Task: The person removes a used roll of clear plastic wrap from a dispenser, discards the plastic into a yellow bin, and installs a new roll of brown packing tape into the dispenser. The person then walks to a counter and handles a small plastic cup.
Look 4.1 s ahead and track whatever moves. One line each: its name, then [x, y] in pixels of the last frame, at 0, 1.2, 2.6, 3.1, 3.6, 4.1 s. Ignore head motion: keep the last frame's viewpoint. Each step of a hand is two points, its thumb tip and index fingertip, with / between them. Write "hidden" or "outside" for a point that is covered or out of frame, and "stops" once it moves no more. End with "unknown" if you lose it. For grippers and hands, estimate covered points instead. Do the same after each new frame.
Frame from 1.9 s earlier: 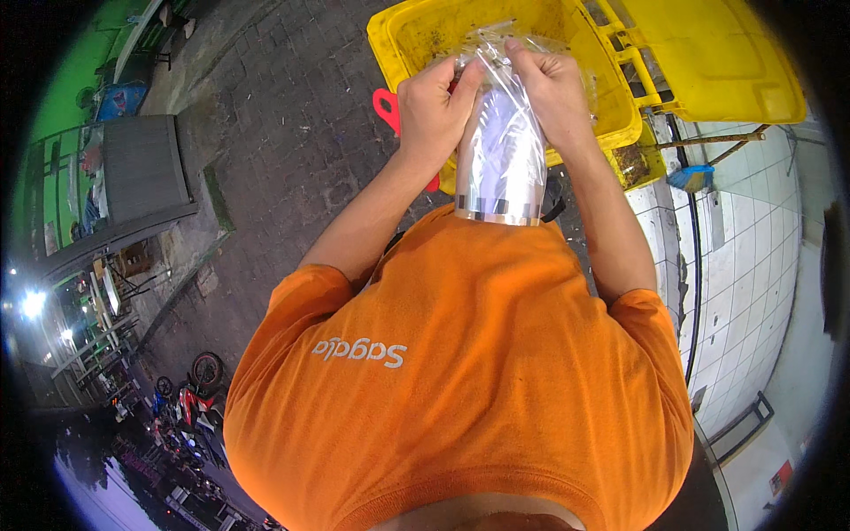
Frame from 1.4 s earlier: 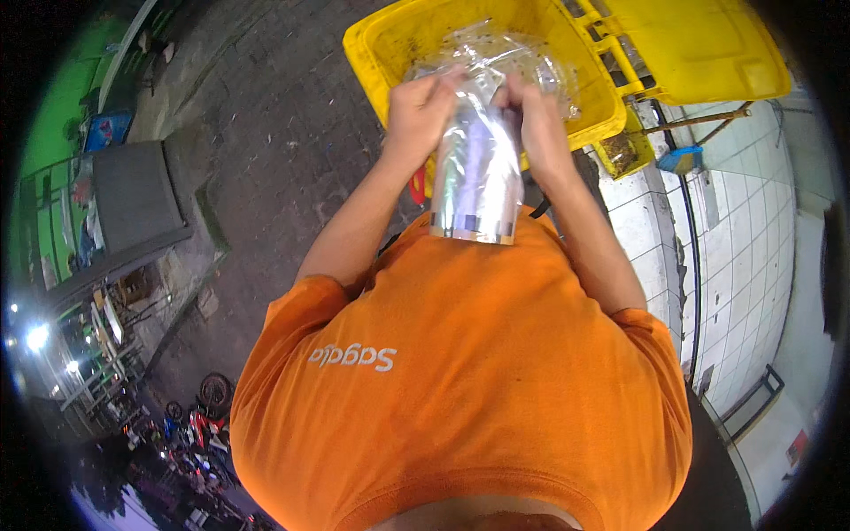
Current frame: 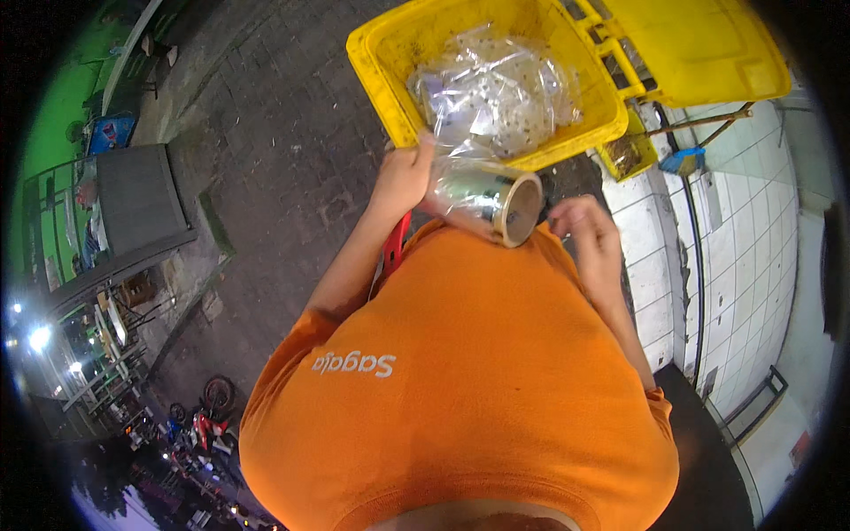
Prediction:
clear plastic film: [462, 190] [479, 190] [467, 179] [477, 170] [500, 125] [478, 113]
brown cardboard roll core: [489, 202] [503, 202] [513, 203] [534, 202] [539, 164] [530, 161]
red three-armed plate: [397, 239] [392, 219] [406, 228] [411, 208] [431, 207] [382, 159]
left hand: [428, 133]/[429, 158] [450, 153]/[438, 172] [431, 141]/[442, 174] [451, 128]/[453, 164] [488, 102]/[479, 128] [469, 71]/[470, 96]
right hand: [574, 202]/[559, 209] [548, 206]/[523, 202] [567, 187]/[529, 189] [594, 197]/[560, 198] [574, 163]/[550, 154] [579, 161]/[551, 149]

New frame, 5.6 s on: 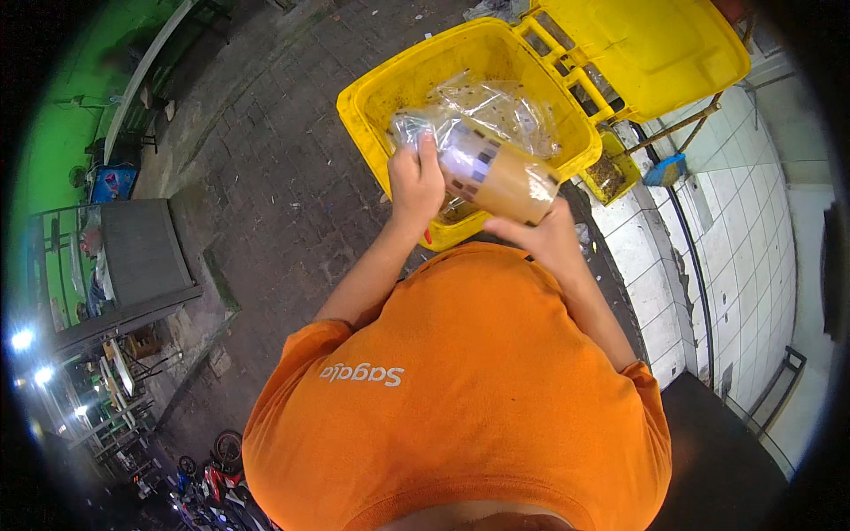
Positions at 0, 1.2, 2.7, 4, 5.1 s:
clear plastic film: [454, 149] [462, 159] [414, 64] [481, 136] [481, 136]
brown cardboard roll core: [506, 181] [518, 170] [599, 225] [540, 84] [334, 151]
red three-armed plate: [428, 235] [407, 204] [347, 111] [412, 136] [356, 233]
left hand: [429, 131]/[436, 160] [460, 115]/[451, 143] [406, 26]/[396, 51] [503, 79]/[485, 72] [284, 163]/[308, 160]
right hand: [500, 207]/[500, 189] [548, 204]/[541, 196] [643, 220]/[622, 221] [556, 79]/[550, 76] [616, 72]/[656, 78]

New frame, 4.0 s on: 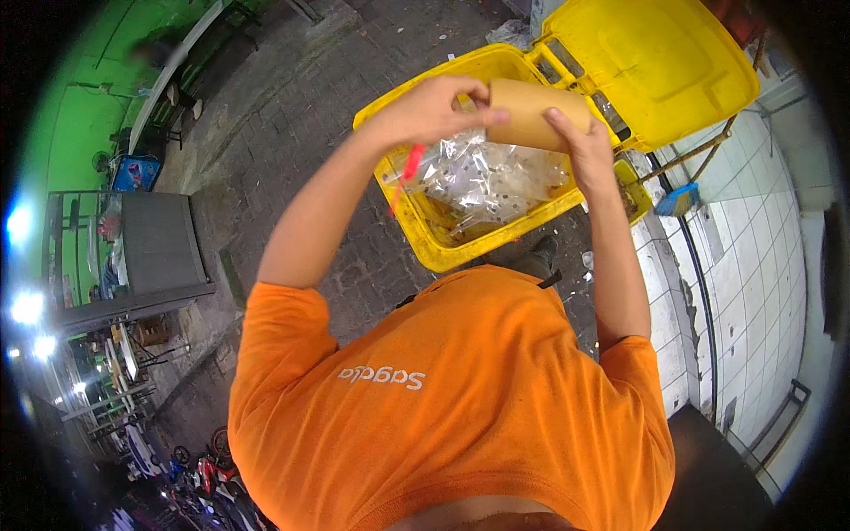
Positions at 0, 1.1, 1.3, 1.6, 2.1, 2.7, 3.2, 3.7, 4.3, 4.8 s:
brown cardboard roll core: [537, 115] [343, 172] [365, 223] [475, 289] [601, 322] [756, 389] [802, 354] hidden hidden hidden
red three-armed plate: [412, 165] [359, 251] [395, 297] [474, 354] [556, 362] [745, 368] [794, 337] hidden hidden hidden
yellow bin lid: [653, 66] [653, 66] [653, 66] [666, 52] [486, 113] stops
left hand: [498, 111]/[484, 103] [297, 181]/[318, 179] [322, 235]/[344, 239] [408, 296]/[431, 310] [595, 298]/[591, 304] [767, 339]/[756, 354] [806, 300]/[801, 312] unknown
right hand: [552, 110]/[548, 106] [619, 101]/[660, 106] [715, 142]/[700, 145] [712, 125]/[684, 104] [653, 297]/[639, 289] [757, 396]/[758, 390] [803, 363]/[804, 346] unknown

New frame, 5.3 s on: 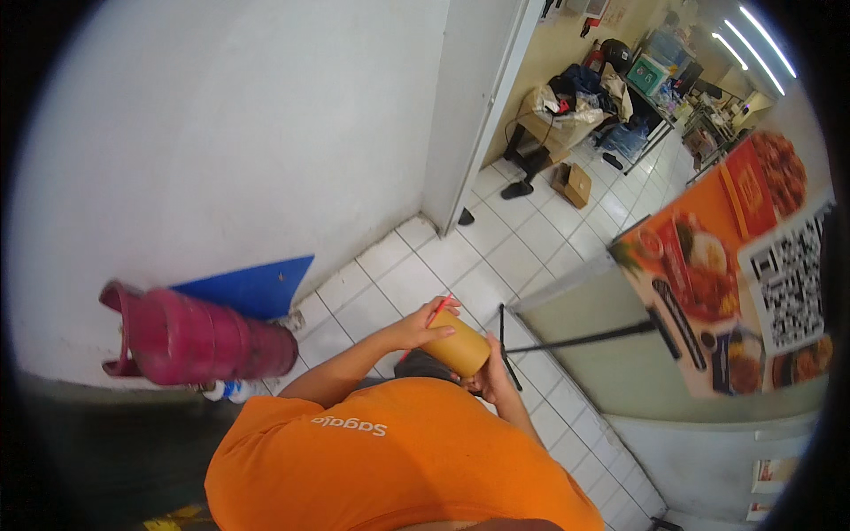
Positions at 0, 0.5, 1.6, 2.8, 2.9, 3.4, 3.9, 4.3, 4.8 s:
brown cardboard roll core: [456, 344] [484, 172] [511, 115] [567, 102] [573, 93] [585, 92] [579, 94] [595, 99] [580, 121]
red three-armed plate: [432, 317] [459, 157] [500, 113] [570, 100] [574, 94] [586, 92] [572, 89] [586, 94] [585, 125]
red three-armed plate: [563, 105] [563, 105] [563, 105] [572, 91] [578, 87] [593, 84] [594, 80] [585, 86] [565, 107]
left hand: [451, 327]/[457, 303] [473, 144]/[492, 158] [494, 102]/[508, 112] [559, 90]/[558, 99] [563, 83]/[562, 90] [576, 83]/[574, 88] [580, 91]/[573, 94] [589, 93]/[583, 95] [571, 116]/[570, 118]
right hand: [487, 335]/[453, 351] [538, 211]/[517, 212] [555, 129]/[553, 133] [576, 91]/[572, 83] [586, 86]/[576, 75] [606, 86]/[585, 65] [599, 65]/[574, 63] [561, 94]/[554, 96] [561, 127]/[549, 121]

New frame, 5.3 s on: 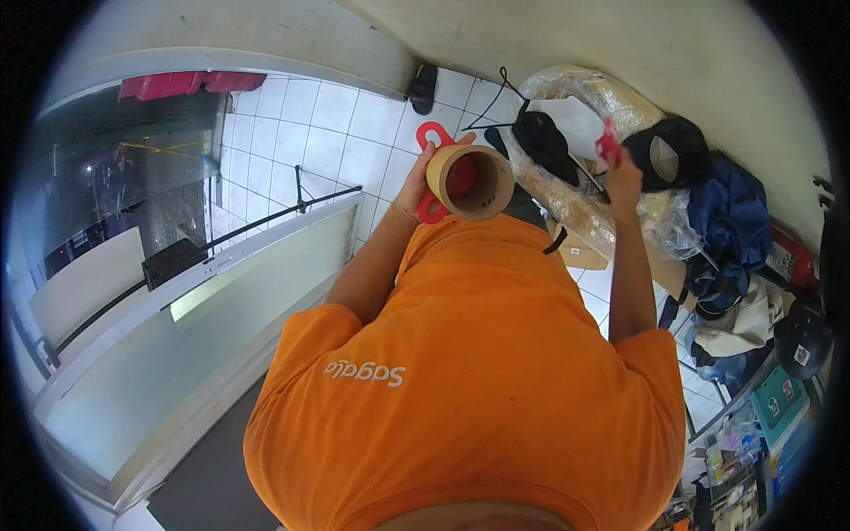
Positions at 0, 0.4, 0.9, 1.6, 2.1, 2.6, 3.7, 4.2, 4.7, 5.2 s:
brown cardboard roll core: [469, 181] [482, 168] [493, 194] [483, 160] [476, 140] [459, 102] [486, 326] [455, 364] [458, 330] [495, 340]
red three-armed plate: [436, 173] [475, 137] [511, 193] [505, 174] [455, 134] [438, 80] [490, 344] [487, 368] [450, 300] [487, 355]
red three-armed plate: [608, 145] [519, 204] [473, 221] [472, 191] [504, 152] [458, 113] [440, 373] [438, 428] [457, 382] [475, 394]
metal rod with black handle: [588, 175] [588, 175] [579, 163] [657, 227] [568, 209] [503, 183] hidden [505, 303] hidden hidden
left hand: [431, 141]/[473, 142] [468, 133]/[508, 142] [481, 174]/[509, 162] [452, 148]/[491, 143] [461, 102]/[497, 119] [455, 59]/[477, 83] [451, 328]/[487, 322] [460, 367]/[478, 353] [433, 306]/[441, 293] [465, 350]/[499, 349]
right hand: [606, 157]/[617, 148] [536, 194]/[549, 158] [592, 166]/[599, 154] [695, 260]/[694, 238] [590, 241]/[599, 220] [494, 203]/[508, 200] [473, 347]/[490, 344] [470, 387]/[478, 371] [476, 354]/[472, 336] [520, 377]/[522, 336]

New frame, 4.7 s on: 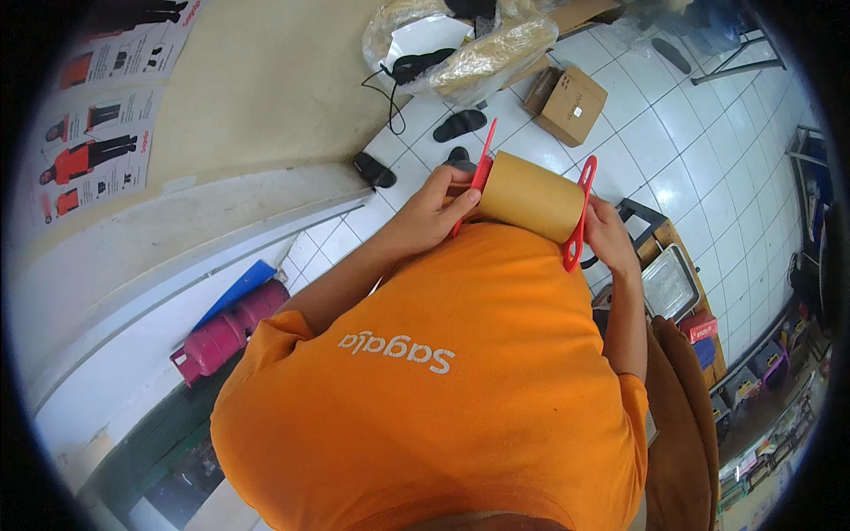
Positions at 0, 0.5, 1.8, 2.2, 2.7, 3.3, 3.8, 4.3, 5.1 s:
brown cardboard roll core: [533, 198] [575, 175] [548, 204] [555, 179] [583, 189] [568, 146] [554, 137] [624, 207] [757, 271]
red three-armed plate: [479, 174] [540, 142] [570, 245] [580, 209] [612, 225] [604, 182] [601, 162] [626, 164] [762, 235]
red three-armed plate: [580, 216] [605, 199] [535, 180] [542, 154] [566, 163] [561, 132] [546, 118] [595, 208] [754, 299]
metal rod with black handle: hidden hidden [582, 258] [590, 219] [621, 239] [614, 195] [611, 170] [629, 159] [764, 229]
small black knob: hidden hidden hidden hidden hidden hidden [494, 16] [665, 81] [786, 224]
left hand: [473, 191]/[473, 184] [526, 168]/[533, 121] [458, 62]/[470, 65] [455, 59]/[462, 60] [447, 58]/[460, 60] [435, 68]/[448, 65] [487, 23]/[495, 18] [653, 82]/[679, 87] [785, 224]/[789, 222]
right hand: [580, 202]/[563, 201] [626, 160]/[585, 146] [597, 211]/[560, 179] [603, 190]/[560, 154] [624, 199]/[582, 163] [618, 167]/[574, 132] [614, 144]/[580, 124] [657, 202]/[645, 171] [770, 288]/[762, 270]

